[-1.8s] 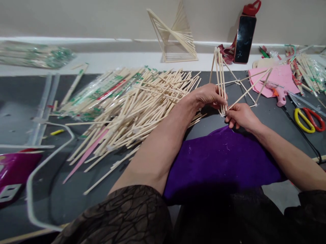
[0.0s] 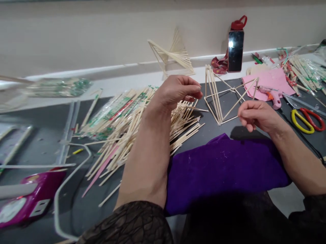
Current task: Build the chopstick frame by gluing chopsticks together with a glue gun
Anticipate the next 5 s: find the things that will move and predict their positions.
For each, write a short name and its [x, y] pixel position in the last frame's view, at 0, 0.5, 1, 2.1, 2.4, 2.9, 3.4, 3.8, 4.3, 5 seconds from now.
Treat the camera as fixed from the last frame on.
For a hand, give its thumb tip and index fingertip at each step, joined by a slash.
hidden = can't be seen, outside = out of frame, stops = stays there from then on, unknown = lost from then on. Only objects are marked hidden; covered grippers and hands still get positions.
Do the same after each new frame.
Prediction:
left hand: [201, 90]/[200, 90] [195, 77]/[192, 78] [204, 92]/[202, 83] [209, 66]/[211, 68] [213, 76]/[214, 69] [211, 72]/[212, 66] [212, 72]/[209, 68] stops
right hand: [239, 114]/[240, 116] [240, 109]/[238, 113] [246, 107]/[242, 110] [221, 79]/[222, 76] [215, 58]/[218, 63] outside/[231, 6] [208, 69]/[209, 70] [208, 69]/[207, 71] [210, 68]/[210, 71] [202, 66]/[208, 65]

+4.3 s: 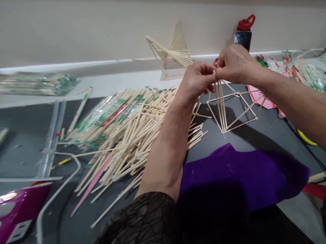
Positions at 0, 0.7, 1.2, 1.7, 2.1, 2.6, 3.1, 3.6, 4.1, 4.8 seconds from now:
left hand: [220, 79]/[216, 75] [218, 79]/[215, 76] [216, 77]/[216, 73] [219, 76]/[219, 75] [219, 75]/[219, 74] [210, 91]/[215, 85] [214, 84]/[215, 84] [209, 92]/[211, 83] [221, 112]/[219, 103] [246, 174]/[251, 161]
right hand: [218, 75]/[219, 78] [212, 74]/[220, 74] [240, 57]/[241, 62] [230, 71]/[229, 76] [245, 56]/[244, 62] [270, 99]/[269, 97] [255, 110]/[254, 113] [253, 115]/[252, 113] [255, 119]/[256, 119] [261, 116]/[260, 117]

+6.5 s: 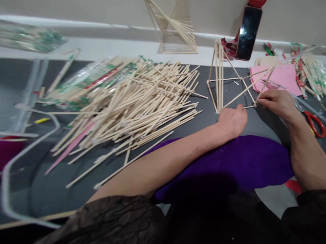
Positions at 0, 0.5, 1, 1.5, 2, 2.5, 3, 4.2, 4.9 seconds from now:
wooden chopstick: hidden hidden hidden [171, 130] [170, 131] [195, 70] [230, 38] [230, 78] [224, 83]
left hand: [244, 120]/[241, 115] [245, 120]/[243, 116] [247, 181]/[251, 173] [234, 188]/[242, 168] [233, 188]/[241, 169] [219, 103]/[219, 95] [238, 70]/[237, 72] [234, 119]/[234, 122] [230, 120]/[234, 119]

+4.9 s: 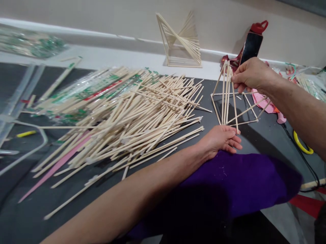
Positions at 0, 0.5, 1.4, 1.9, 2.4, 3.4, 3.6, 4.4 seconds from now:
wooden chopstick: [235, 103] [236, 101] [160, 152] [152, 160] [152, 160] hidden hidden hidden
wooden chopstick: hidden hidden hidden hidden hidden [148, 118] [153, 120] [103, 117]
wooden chopstick: hidden hidden hidden hidden hidden [154, 118] [159, 120] [111, 123]
left hand: [235, 134]/[240, 135] [239, 134]/[240, 136] [131, 114]/[132, 117] [126, 144]/[130, 137] [143, 172]/[145, 173] [170, 126]/[167, 131] [172, 125]/[169, 131] [124, 124]/[123, 135]
right hand: [231, 82]/[234, 83] [233, 80]/[236, 80] [200, 130]/[199, 132] [198, 132]/[199, 135] [199, 123]/[199, 127] [180, 150]/[187, 153] [182, 140]/[188, 150] [199, 126]/[198, 128]

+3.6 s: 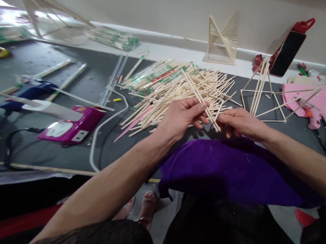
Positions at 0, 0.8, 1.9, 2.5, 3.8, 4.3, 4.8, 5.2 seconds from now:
wooden chopstick: [199, 100] [175, 89] [231, 85] [262, 72] [240, 70] [245, 58] [238, 65] [241, 67]
wooden chopstick: [203, 101] [178, 94] [207, 107] stops
left hand: [211, 106]/[208, 111] [184, 97]/[183, 105] [257, 104]/[255, 108] [270, 96]/[269, 100] [256, 85]/[250, 89] [254, 85]/[250, 90] [253, 81]/[250, 87] [252, 88]/[251, 90]
right hand: [216, 121]/[219, 130] [226, 115]/[224, 118] [253, 119]/[255, 125] [288, 97]/[284, 102] [253, 105]/[252, 110] [251, 105]/[251, 109] [253, 103]/[251, 106] [250, 106]/[249, 111]

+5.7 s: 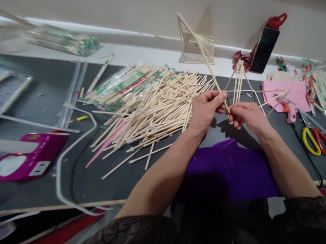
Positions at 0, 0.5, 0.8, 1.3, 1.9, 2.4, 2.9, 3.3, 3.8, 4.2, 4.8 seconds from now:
wooden chopstick: [213, 75] [217, 68] [198, 68] [208, 71] [210, 72] [213, 71] [205, 73] [215, 65] [211, 69] [234, 82] [253, 89]
left hand: [229, 93]/[226, 97] [232, 95]/[228, 99] [222, 87]/[220, 93] [230, 94]/[225, 97] [227, 94]/[226, 98] [230, 95]/[229, 96] [220, 90]/[225, 88] [230, 98]/[231, 97] [225, 93]/[226, 94] [237, 106]/[238, 106] [242, 117]/[244, 118]
right hand: [228, 111]/[228, 115] [229, 111]/[229, 112] [225, 109]/[226, 111] [227, 110]/[225, 111] [228, 109]/[226, 114] [228, 110]/[228, 114] [229, 106]/[228, 110] [226, 111]/[228, 114] [223, 124]/[228, 130] [251, 92]/[249, 92] [262, 62]/[263, 65]

